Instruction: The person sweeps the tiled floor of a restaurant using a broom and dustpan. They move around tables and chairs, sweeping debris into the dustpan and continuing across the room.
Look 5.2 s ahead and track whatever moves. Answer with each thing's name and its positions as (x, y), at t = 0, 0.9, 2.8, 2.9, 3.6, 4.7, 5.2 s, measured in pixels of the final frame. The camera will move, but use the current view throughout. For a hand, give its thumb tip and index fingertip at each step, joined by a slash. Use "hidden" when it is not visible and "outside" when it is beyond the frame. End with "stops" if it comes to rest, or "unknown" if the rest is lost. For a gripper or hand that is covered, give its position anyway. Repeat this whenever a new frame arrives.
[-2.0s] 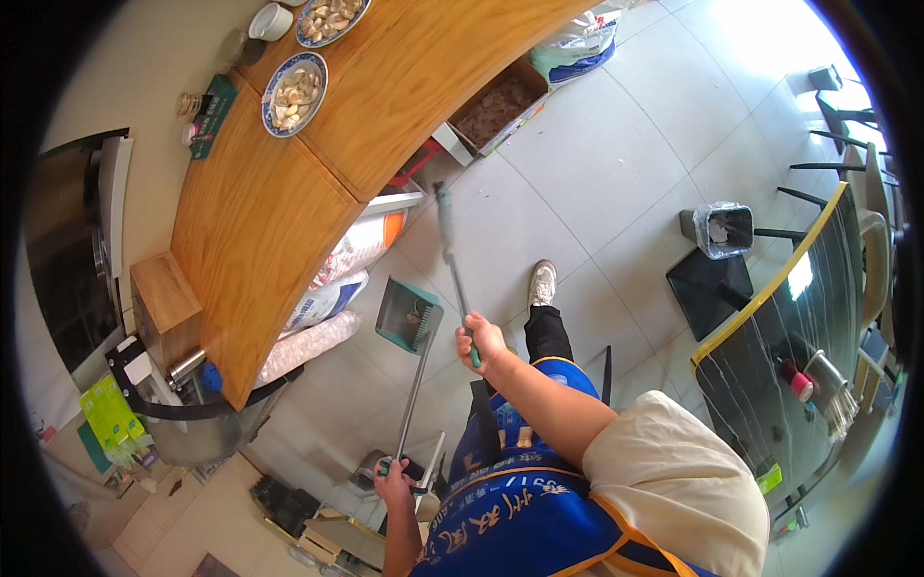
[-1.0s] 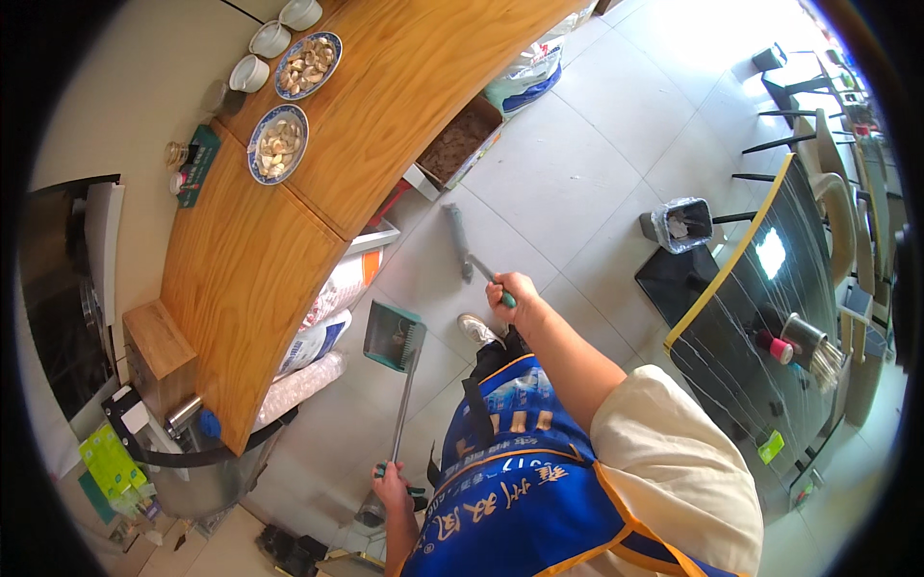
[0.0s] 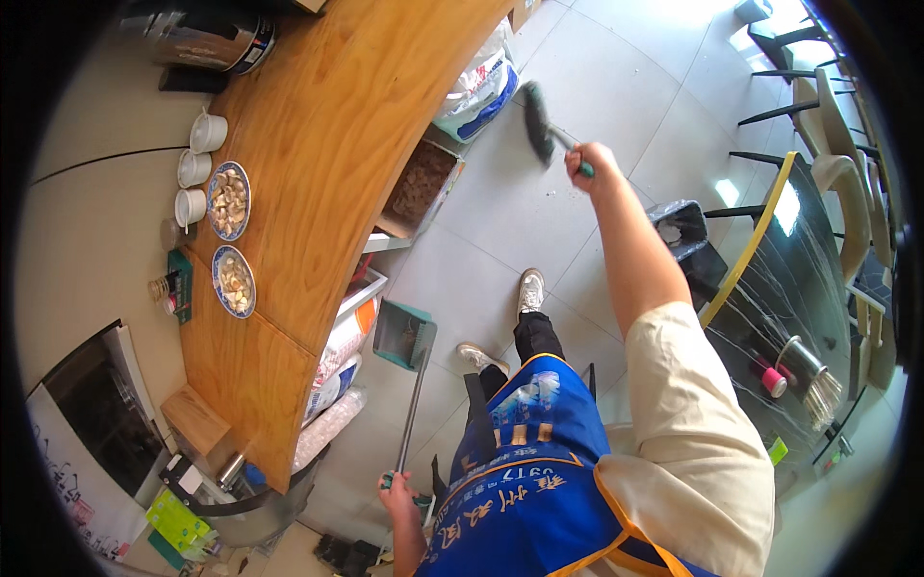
broom with green head and metal handle: (556, 134) (477, 295) (577, 379) (582, 379) (659, 384) hidden (606, 372)
green long-handled dustpan: (406, 338) (409, 336) (568, 264) (568, 266) (554, 271) (568, 246) (503, 225)
left hand: (397, 477)/(394, 475) (394, 468)/(389, 465) (493, 227)/(491, 217) (495, 227)/(494, 217) (505, 231)/(508, 221) (477, 218)/(484, 215) (469, 197)/(473, 192)
right hand: (574, 148)/(572, 150) (476, 358)/(481, 365) (528, 390)/(514, 392) (531, 388)/(518, 390) (627, 367)/(623, 362) (611, 376)/(603, 371) (563, 351)/(562, 351)

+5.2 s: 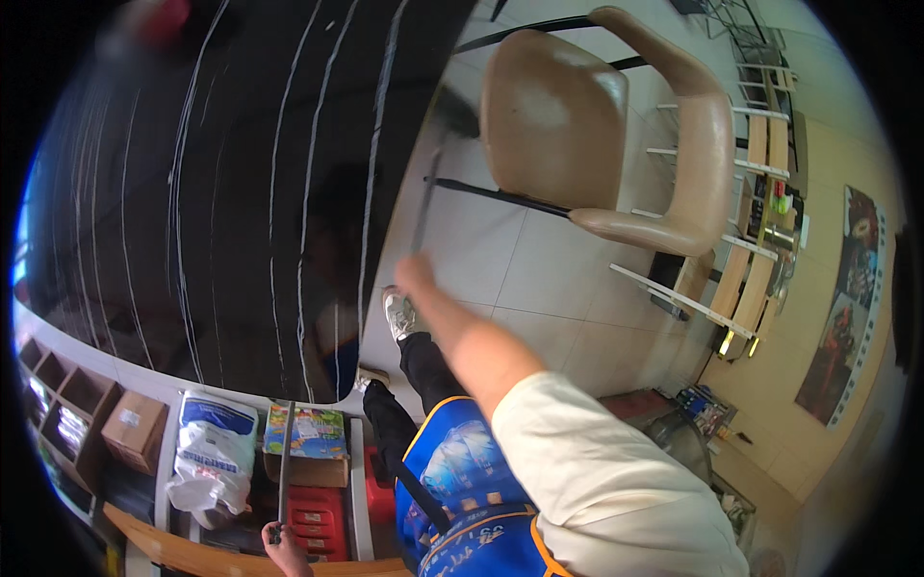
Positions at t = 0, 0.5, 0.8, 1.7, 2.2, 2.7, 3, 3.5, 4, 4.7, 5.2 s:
broom with green head and metal handle: (429, 185) (384, 207) (416, 117) (431, 332) (354, 323) (306, 314) (354, 300) (406, 335) (151, 414) (207, 411) (120, 389)
green long-handled dustpan: (286, 454) (279, 393) (281, 397) (227, 422) (155, 446) (109, 416) (120, 407) (130, 422) (105, 464) (88, 482) (71, 464)
left hand: (279, 525)/(275, 523) (283, 515)/(279, 514) (286, 518)/(283, 517) (300, 543)/(299, 542) (253, 527)/(244, 526) (177, 487)/(172, 478) (173, 480)/(169, 467) (188, 506)/(179, 496) (211, 574)/(205, 573) outside (179, 575)/(177, 573)
right hand: (406, 280)/(409, 279) (374, 312)/(386, 312) (397, 204)/(401, 211) (464, 388)/(475, 389) (381, 363)/(386, 378) (355, 373)/(363, 385) (401, 362)/(408, 375) (433, 377)/(435, 387) (177, 437)/(180, 445) (254, 453)/(259, 462) (172, 429)/(178, 435)

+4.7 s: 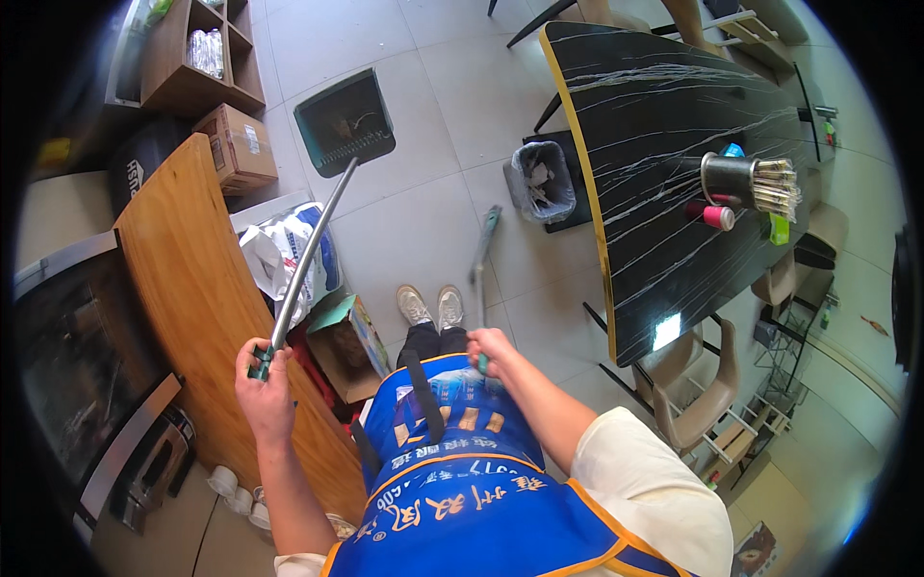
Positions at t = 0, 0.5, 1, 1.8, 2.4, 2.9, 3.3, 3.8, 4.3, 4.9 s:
broom with green head and metal handle: (478, 277) (433, 168) (420, 139) (404, 59) (543, 64) (380, 32) (444, 52) (335, 40) outside outside
green long-handled dustpan: (345, 125) (348, 88) (320, 28) (335, 5) (328, 14) (311, 16) (280, 5) (256, 14) (274, 14) (290, 16)
left hand: (277, 354)/(269, 347) (277, 317)/(269, 311) (228, 214)/(223, 209) (231, 124)/(227, 123) (241, 113)/(236, 112) (231, 117)/(225, 117) (216, 133)/(211, 135) (193, 149)/(188, 151) (216, 124)/(207, 126) (239, 93)/(229, 102)
right hand: (465, 330)/(474, 340) (435, 244)/(440, 256) (409, 173)/(413, 174) (379, 106)/(382, 106) (506, 92)/(503, 93) (354, 85)/(358, 84) (430, 104)/(436, 101) (329, 74)/(333, 71) (429, 11)/(426, 13) (343, 39)/(342, 44)

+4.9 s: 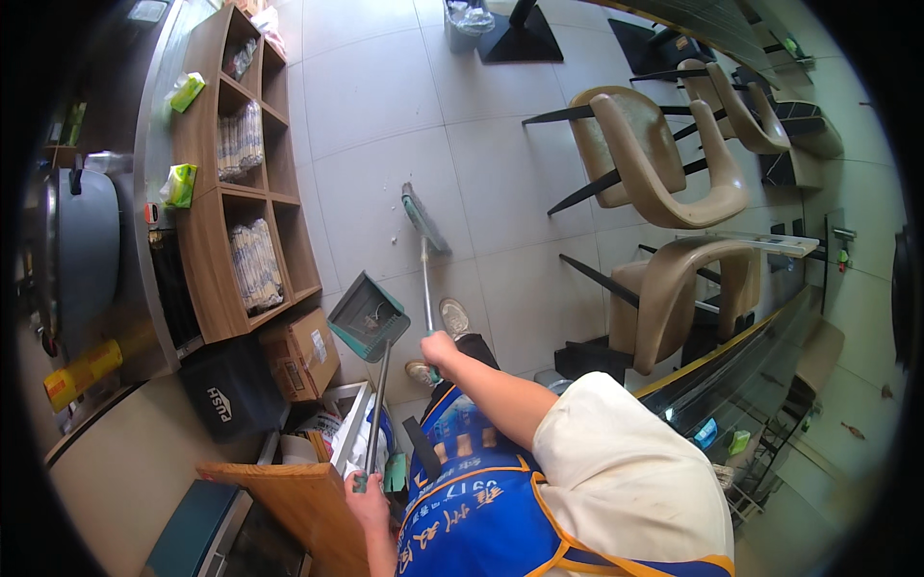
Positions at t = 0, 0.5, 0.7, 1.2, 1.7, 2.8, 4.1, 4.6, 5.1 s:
broom with green head and metal handle: (424, 260) (542, 187) (544, 165) (494, 129) (416, 132) (440, 392) (399, 371) (404, 413) (350, 187)
green long-handled dustpan: (370, 319) (359, 287) (370, 249) (378, 180) (339, 291) (469, 466) (453, 471) (456, 463) (419, 432)
left hand: (373, 477)/(363, 473) (358, 448)/(351, 445) (356, 404)/(346, 401) (365, 339)/(351, 339) (448, 408)/(444, 411) (583, 483)/(586, 475) (541, 484)/(543, 479) (542, 497)/(546, 490) (510, 475)/(515, 469)
right hand: (424, 346)/(424, 353) (525, 261)/(525, 261) (526, 232)/(527, 233) (503, 205)/(506, 213) (472, 171)/(477, 170) (454, 373)/(455, 369) (454, 351)/(454, 351) (414, 406)/(412, 404) (380, 161)/(382, 163)

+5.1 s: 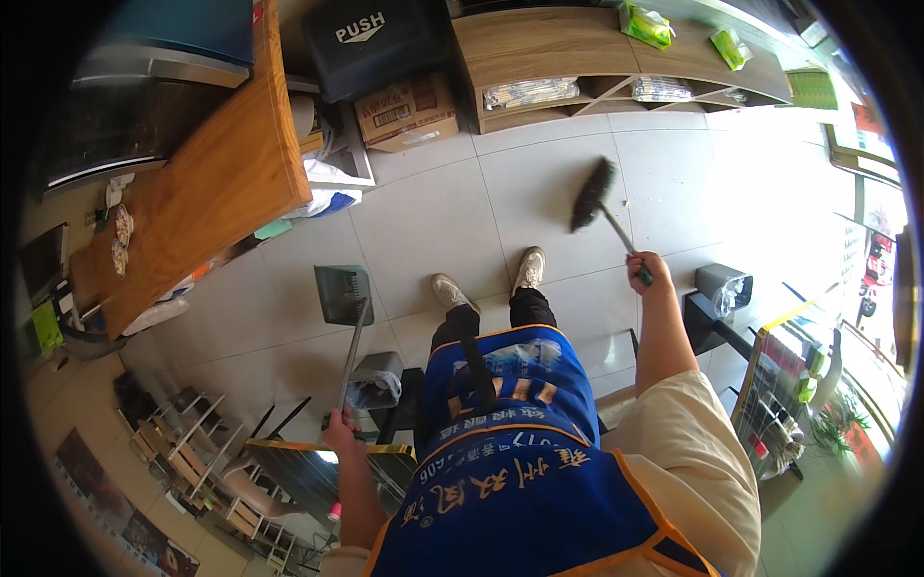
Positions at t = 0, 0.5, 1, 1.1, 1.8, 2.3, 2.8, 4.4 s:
broom with green head and metal handle: (608, 216) (499, 205) (397, 198) (431, 194) (549, 180) (693, 188) (612, 245) (479, 324)
green long-handled dustpan: (345, 296) (354, 284) (338, 275) (341, 273) (389, 237) (432, 224) (387, 267) (412, 262)
left hand: (334, 409)/(340, 411) (338, 393)/(343, 394) (315, 396)/(321, 399) (318, 392)/(324, 394) (338, 363)/(344, 369) (365, 369)/(367, 372) (357, 403)/(360, 402) (374, 420)/(379, 420)
right hand: (630, 253)/(630, 256) (549, 262)/(548, 265) (419, 223)/(422, 225) (454, 223)/(459, 227) (561, 210)/(568, 211) (697, 213)/(700, 216) (619, 296)/(617, 305) (507, 373)/(502, 365)

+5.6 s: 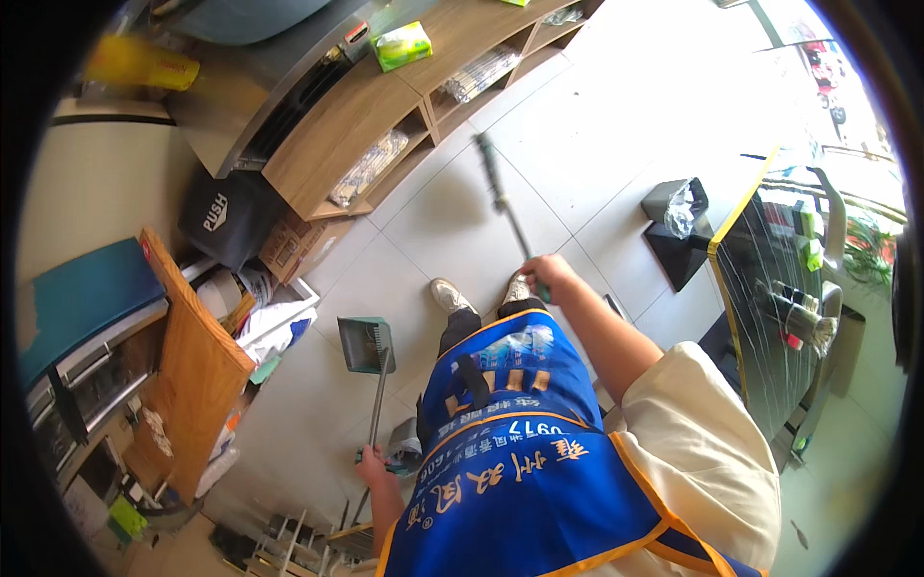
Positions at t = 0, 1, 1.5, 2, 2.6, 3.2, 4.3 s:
broom with green head and metal handle: (508, 212) (623, 74) (643, 143) (534, 324) (611, 165) (619, 266) (669, 334)
green long-handled dustpan: (367, 346) (458, 178) (596, 100) (651, 121) (655, 97) (643, 110) (628, 161)
left hand: (367, 447)/(373, 449) (400, 298)/(394, 298) (501, 142)/(493, 132) (571, 71)/(572, 64) (566, 35)/(568, 30) (566, 32)/(568, 28) (620, 74)/(612, 71)
right hand: (522, 269)/(524, 272) (621, 86)/(623, 85) (633, 218)/(630, 225) (494, 331)/(493, 334) (572, 127)/(570, 125) (576, 248)/(570, 255) (649, 301)/(644, 306)

